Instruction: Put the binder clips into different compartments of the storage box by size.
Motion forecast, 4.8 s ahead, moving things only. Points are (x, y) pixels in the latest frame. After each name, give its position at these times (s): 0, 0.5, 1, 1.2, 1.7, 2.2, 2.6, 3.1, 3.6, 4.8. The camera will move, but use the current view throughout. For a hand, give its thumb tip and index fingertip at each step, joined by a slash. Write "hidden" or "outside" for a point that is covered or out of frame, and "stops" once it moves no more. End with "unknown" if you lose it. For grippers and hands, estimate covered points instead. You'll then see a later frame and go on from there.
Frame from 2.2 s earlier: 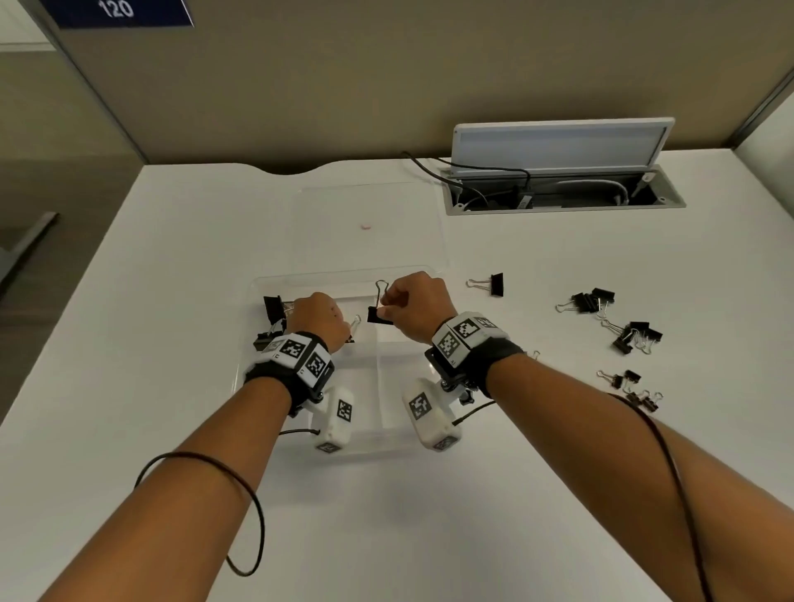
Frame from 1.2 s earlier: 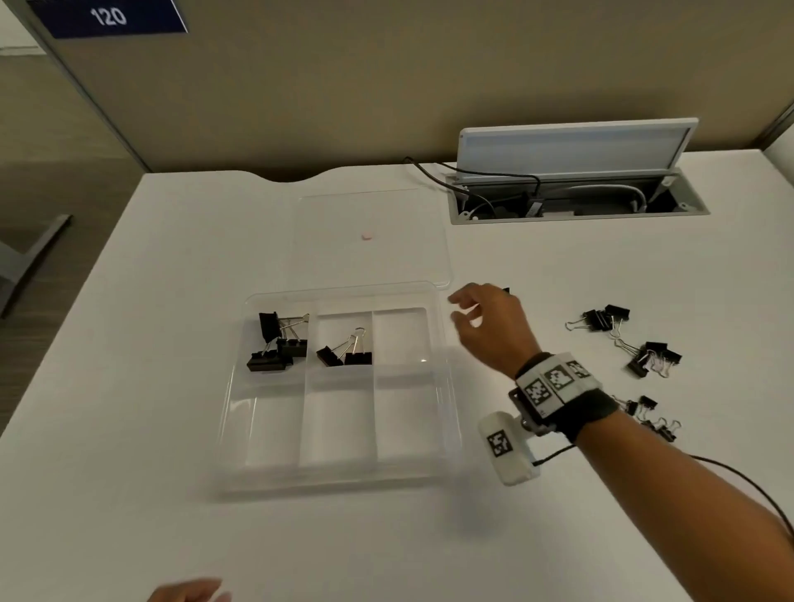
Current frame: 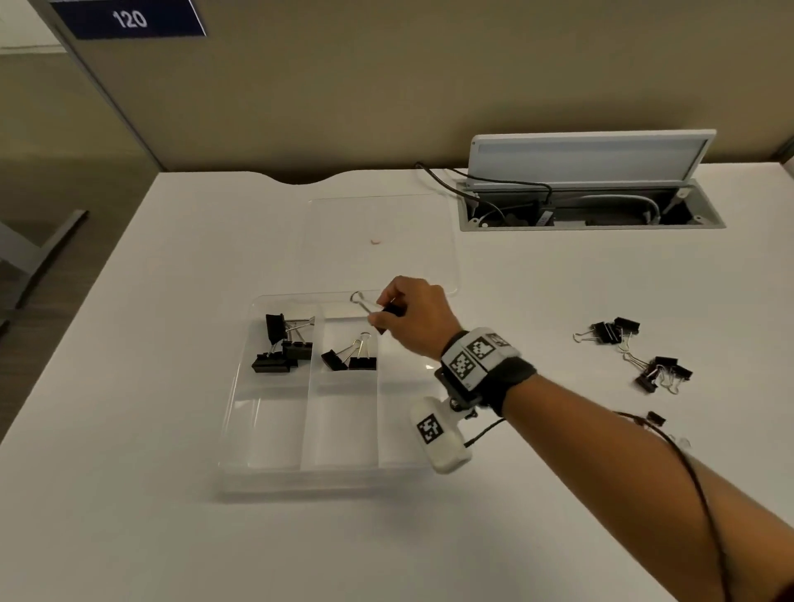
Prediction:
medium black binder clip: (600, 331) (600, 331) (600, 331) (600, 331) (600, 331) (600, 331) (600, 336) (576, 340) (542, 343) (587, 345)
pair of medium black binder clips: (622, 329) (622, 329) (622, 329) (622, 329) (622, 329) (623, 328) (639, 333) (627, 341) (610, 345) (642, 338)

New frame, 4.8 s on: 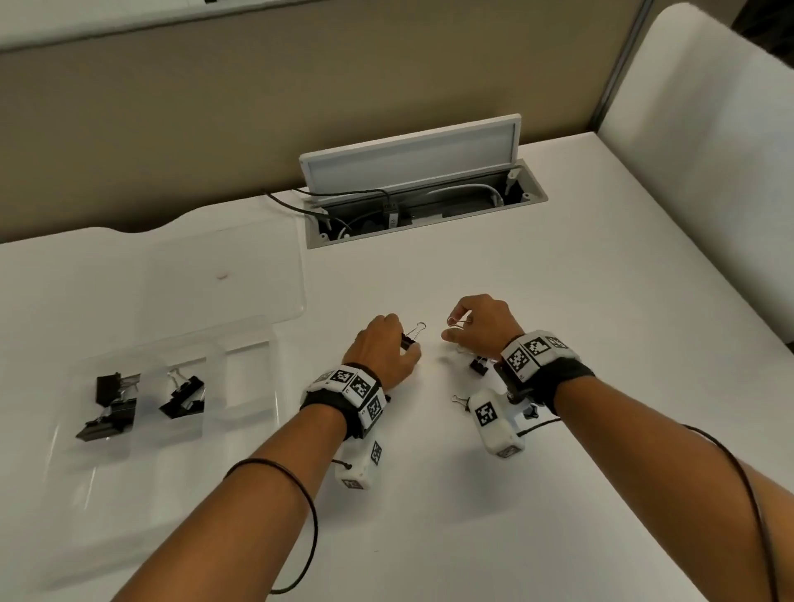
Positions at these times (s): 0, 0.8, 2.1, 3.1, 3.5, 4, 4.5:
medium black binder clip: (408, 340) (185, 380) (164, 399) (150, 402) (161, 394) (192, 385) hidden
pair of medium black binder clips: (460, 323) (308, 357) (195, 362) (230, 354) (227, 357) (230, 354) (245, 347)
left hand: (418, 342)/(400, 336) (183, 388)/(181, 377) (162, 403)/(170, 370) (135, 367)/(117, 378) (141, 367)/(159, 365) (194, 398)/(185, 384) (188, 391)/(179, 388)
right hand: (443, 332)/(450, 325) (287, 364)/(289, 369) (188, 380)/(182, 372) (226, 370)/(216, 362) (222, 372)/(213, 364) (225, 370)/(216, 362) (242, 361)/(231, 354)

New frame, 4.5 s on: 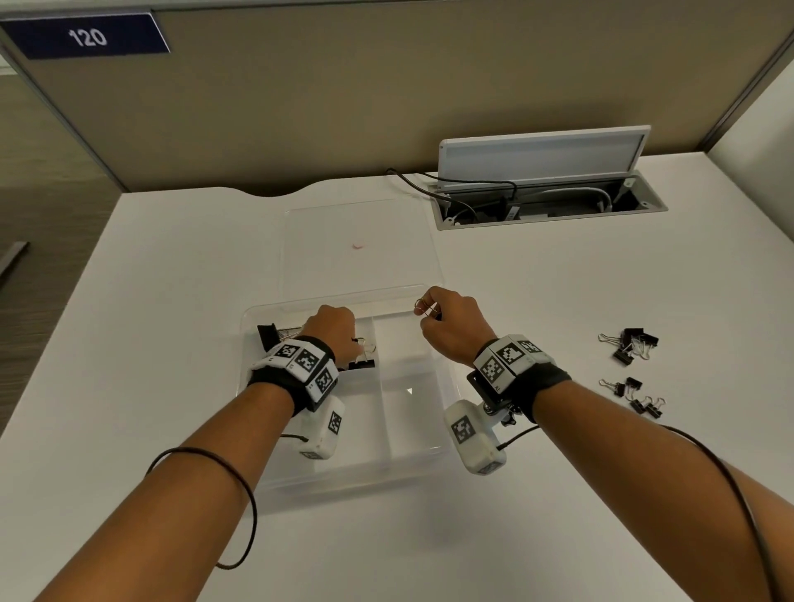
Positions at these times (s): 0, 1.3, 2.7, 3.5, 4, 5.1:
pair of medium black binder clips: (429, 309) (427, 318) (415, 346) stops
pair of medium-small black binder clips: (640, 336) (640, 336) (640, 336) (627, 345) (651, 348) (621, 339)
left hand: (358, 346)/(346, 343) (391, 331)/(397, 315) (597, 421)/(574, 377) (633, 373)/(605, 342) (631, 374)/(610, 350) (610, 335)/(605, 346)
right hand: (432, 321)/(417, 314) (419, 322)/(421, 318) (614, 387)/(605, 363) (631, 352)/(629, 348) (658, 330)/(650, 337) (621, 326)/(623, 332)

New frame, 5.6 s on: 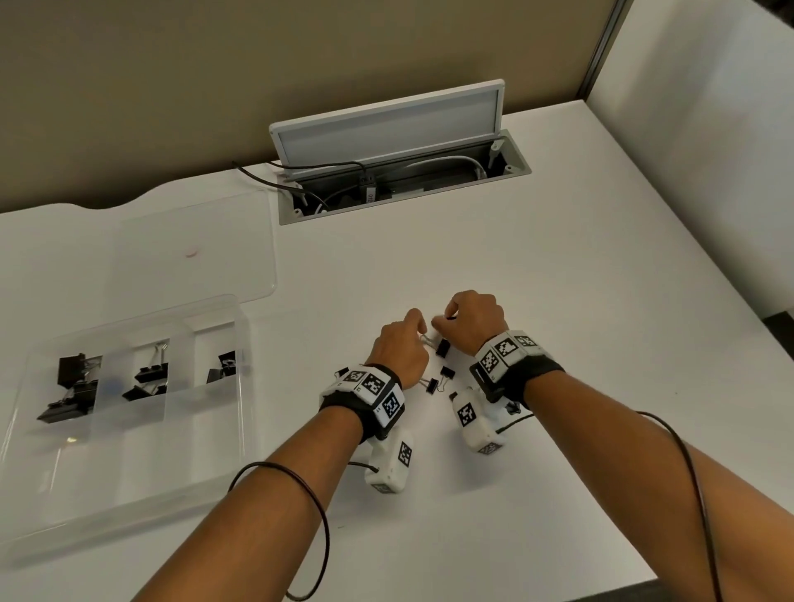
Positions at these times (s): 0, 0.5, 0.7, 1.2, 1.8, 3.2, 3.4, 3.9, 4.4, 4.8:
pair of medium-small black binder clips: (459, 328) (472, 330) (472, 323) (369, 352) (220, 392) (63, 490) (66, 474) (69, 496) stops
medium-small black binder clip: (442, 348) (444, 346) (440, 340) hidden hidden (59, 485) stops
left hand: (413, 338)/(422, 329) (446, 358)/(451, 341) (450, 342)/(438, 330) (343, 350)/(352, 360) (80, 425)/(97, 434) outside (3, 583)/outside (150, 523)/(136, 446) (365, 478)/(360, 415) (434, 431)/(425, 381)
right hand: (438, 318)/(450, 320) (479, 304)/(479, 324) (481, 303)/(485, 328) (390, 322)/(396, 341) (211, 375)/(202, 387) (42, 511)/(19, 471) (32, 500)/(19, 470) (220, 452)/(217, 419) (434, 430)/(437, 399) (472, 406)/(469, 397)

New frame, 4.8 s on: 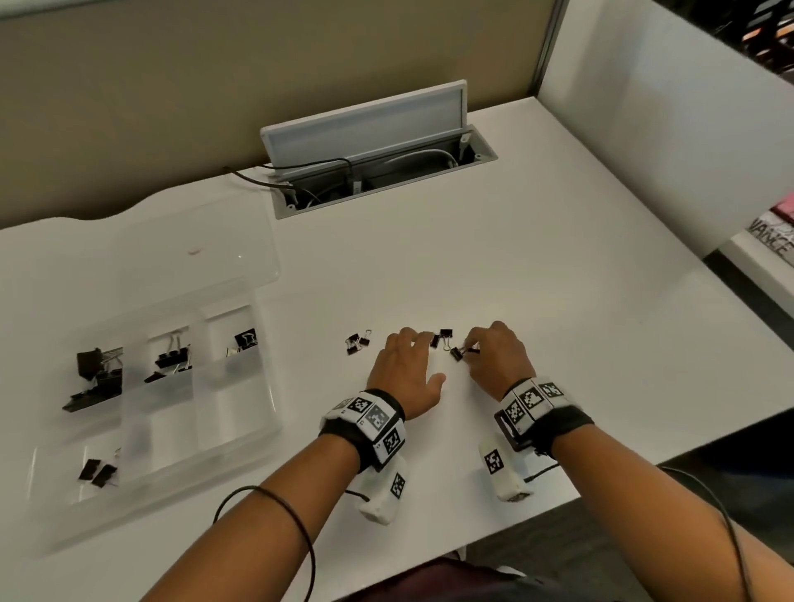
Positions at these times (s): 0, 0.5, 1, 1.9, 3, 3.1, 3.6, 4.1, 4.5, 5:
pair of small black binder clips: (442, 336) (444, 348) (438, 352) (429, 358) (454, 355) (452, 357) (400, 358) (324, 390) (262, 416) (180, 450)
pair of small black binder clips: (462, 353) (478, 355) (470, 362) (468, 363) (485, 352) (478, 351) (440, 349) (340, 358) (260, 366) (204, 394)
left hand: (443, 372)/(429, 333) (441, 343)/(433, 344) (429, 337)/(427, 330) (437, 356)/(426, 346) (454, 353)/(448, 345) (452, 354)/(443, 348) (409, 361)/(405, 376) (247, 372)/(265, 380) (153, 427)/(170, 411) (155, 441)/(161, 406)
right hand: (473, 352)/(469, 346) (485, 353)/(484, 343) (484, 343)/(478, 350) (480, 354)/(475, 355) (484, 351)/(486, 339) (483, 344)/(486, 328) (435, 341)/(423, 344) (267, 352)/(273, 378) (223, 396)/(207, 387) (170, 418)/(157, 422)

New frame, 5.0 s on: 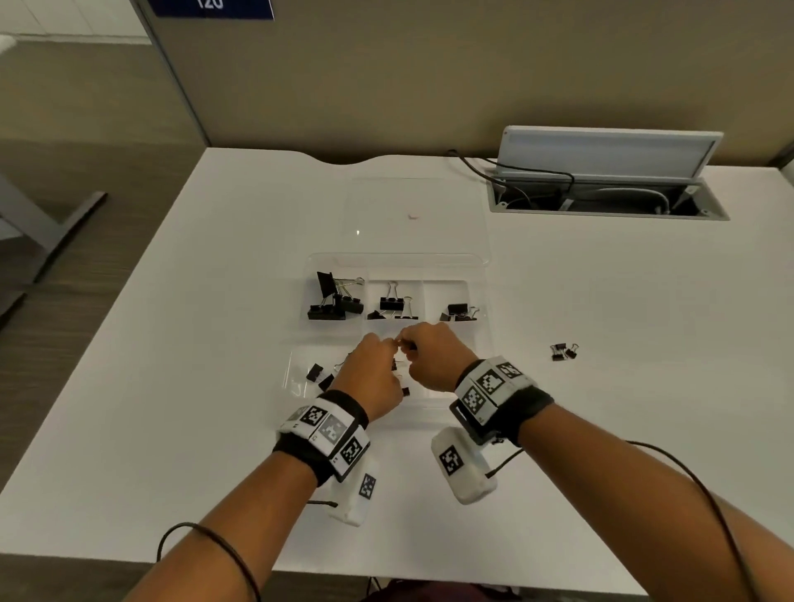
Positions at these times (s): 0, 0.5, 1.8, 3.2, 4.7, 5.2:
pair of small black binder clips: (408, 345) (394, 361) stops
left hand: (392, 372)/(397, 343) (382, 384)/(377, 348) unknown
right hand: (414, 357)/(400, 356) (396, 387)/(377, 348) unknown

